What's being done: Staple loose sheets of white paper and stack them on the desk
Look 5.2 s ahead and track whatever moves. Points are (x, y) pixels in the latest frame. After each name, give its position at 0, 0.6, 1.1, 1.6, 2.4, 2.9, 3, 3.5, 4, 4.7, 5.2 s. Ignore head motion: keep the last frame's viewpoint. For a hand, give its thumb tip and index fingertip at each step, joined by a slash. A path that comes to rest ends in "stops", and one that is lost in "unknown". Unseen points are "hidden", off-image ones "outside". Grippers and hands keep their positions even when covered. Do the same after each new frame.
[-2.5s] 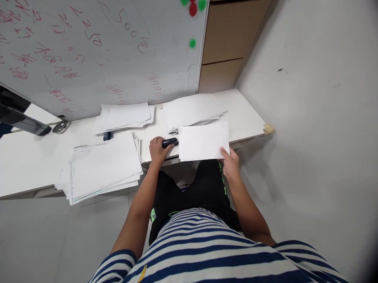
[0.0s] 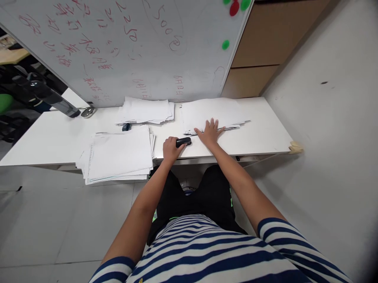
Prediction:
black stapler: (183, 141) (183, 142) (180, 140) (177, 141) (171, 143) hidden hidden hidden hidden (180, 140) (179, 144)
large printed sheets with black-smudged edge: (214, 113) (214, 113) (204, 113) (229, 118) (206, 152) (200, 143) (198, 130) (193, 129) (197, 131) (223, 152) (221, 160)
left hand: (185, 144)/(178, 140) (185, 143)/(179, 140) (182, 142)/(177, 138) (184, 147)/(181, 141) (185, 162)/(182, 159) (176, 158)/(177, 155) (174, 152)/(174, 147) (177, 145)/(175, 142) (176, 147)/(174, 146) (180, 143)/(174, 136) (178, 147)/(174, 141)
right hand: (197, 128)/(206, 121) (204, 125)/(205, 120) (210, 124)/(207, 119) (260, 139)/(247, 130) (234, 165)/(230, 163) (227, 153)/(226, 148) (229, 146)/(228, 140) (215, 141)/(213, 140) (213, 148)/(213, 146) (239, 168)/(240, 166) (242, 176)/(242, 172)

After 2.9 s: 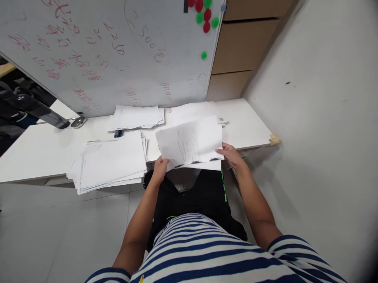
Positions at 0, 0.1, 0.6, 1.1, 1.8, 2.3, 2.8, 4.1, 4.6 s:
large printed sheets with black-smudged edge: (190, 142) (187, 131) (182, 130) (186, 132) (212, 149) (211, 157) (202, 161) (199, 165) (227, 156)
left hand: (169, 159)/(170, 156) (165, 152)/(165, 148) (168, 145)/(167, 144) (167, 147)/(165, 147) (171, 144)/(165, 138) (170, 149)/(166, 143) (172, 150)/(168, 144) (174, 133)/(172, 127) (170, 144)/(167, 143)
right hand: (214, 149)/(213, 145) (215, 142)/(214, 137) (202, 139)/(201, 139) (202, 146)/(202, 144) (227, 162)/(228, 160) (230, 169)/(230, 166) (223, 170)/(221, 166) (220, 169)/(218, 168) (258, 153)/(258, 149)

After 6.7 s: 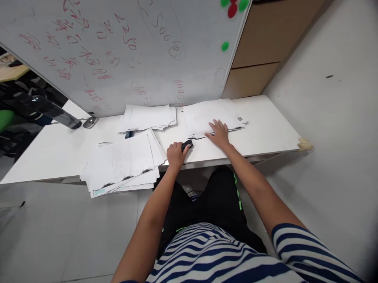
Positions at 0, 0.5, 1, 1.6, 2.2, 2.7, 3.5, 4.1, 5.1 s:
small white paper set: (211, 116) (212, 117) (211, 116) (211, 116) (233, 118) (232, 156) (229, 159) (303, 167) (206, 167)
small paper form with printed table: hidden hidden hidden hidden hidden hidden hidden (192, 102) (206, 121)
left hand: (189, 146)/(184, 145) (189, 146)/(183, 144) (188, 146)/(183, 144) (189, 146)/(183, 144) (192, 148)/(185, 141) (200, 160)/(199, 161) (198, 161)/(194, 168) (215, 104)/(211, 111) (193, 184)/(198, 177)
right hand: (207, 133)/(210, 123) (228, 128)/(229, 117) (213, 131)/(217, 121) (217, 129)/(218, 120) (244, 139)/(232, 131) (260, 172)/(251, 159) (262, 174)/(253, 161) (320, 192)/(310, 177) (229, 180)/(221, 170)

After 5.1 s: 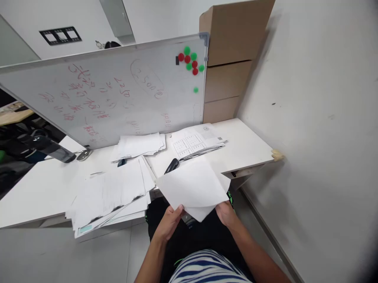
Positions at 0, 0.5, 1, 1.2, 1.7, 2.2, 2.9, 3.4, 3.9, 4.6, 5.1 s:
black stapler: (172, 166) (172, 166) (172, 166) (172, 166) (172, 166) (172, 166) (173, 166) (175, 174) (175, 173) (178, 173) (181, 174)
small white paper set: (193, 187) (198, 189) (194, 180) (194, 165) (192, 163) (193, 170) (209, 181) (205, 183) (205, 182) (200, 183) (201, 182)
left hand: (182, 205)/(187, 199) (182, 201)/(183, 196) (179, 178)/(178, 173) (176, 175)/(175, 173) (178, 171)/(173, 166) (180, 173)/(177, 169) (174, 172)/(169, 169) (174, 178)/(172, 172) (173, 178)/(172, 172) (176, 160)/(175, 165) (179, 161)/(178, 167)
right hand: (213, 196)/(207, 188) (228, 185)/(220, 177) (214, 168)/(213, 164) (214, 166)/(213, 165) (208, 167)/(207, 165) (208, 171)/(208, 169) (225, 188)/(225, 186) (222, 189)/(222, 187) (222, 186)/(221, 185) (218, 185)/(216, 183) (219, 184)/(217, 184)

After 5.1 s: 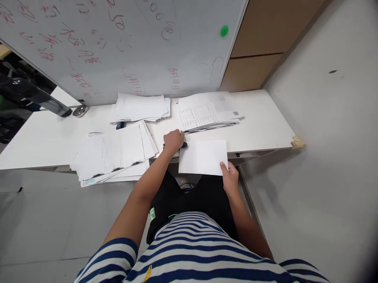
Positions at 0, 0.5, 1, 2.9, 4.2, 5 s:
small white paper set: (203, 157) (202, 157) (204, 157) (140, 107) stops
small paper form with printed table: (198, 116) (198, 116) (198, 116) (198, 116) (195, 112) (214, 109)
right hand: (221, 162)/(219, 161) (216, 163)/(215, 162) (221, 165)/(219, 163) (161, 112)/(165, 99) (211, 122)/(210, 115) (206, 118)/(213, 113)

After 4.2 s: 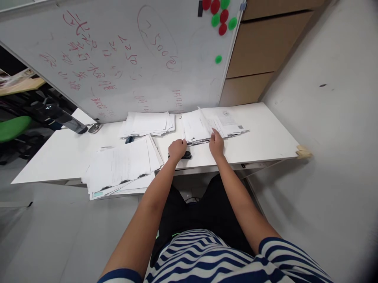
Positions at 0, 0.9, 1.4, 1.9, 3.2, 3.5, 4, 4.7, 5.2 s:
black stapler: (185, 155) (185, 155) (185, 155) (186, 157) (184, 159) (186, 160) (174, 157) (186, 164) (181, 158)
small paper form with printed table: (197, 126) (215, 122) (217, 122) (213, 159) (208, 160) (206, 161) (205, 163) (223, 148) (210, 155)
left hand: (184, 139)/(185, 148) (199, 129)/(191, 127) (199, 134)/(195, 132) (182, 155)/(179, 150) (183, 156)/(181, 150) (188, 149)/(181, 147) (189, 142)/(185, 141) (187, 159)/(183, 150) (183, 155)/(179, 147)
right hand: (213, 134)/(212, 128) (209, 131)/(215, 126) (214, 130)/(213, 126) (217, 173)/(212, 163) (211, 173)/(207, 164) (208, 175)/(205, 165) (206, 178)/(202, 168) (241, 154)/(238, 143) (230, 166)/(226, 156)

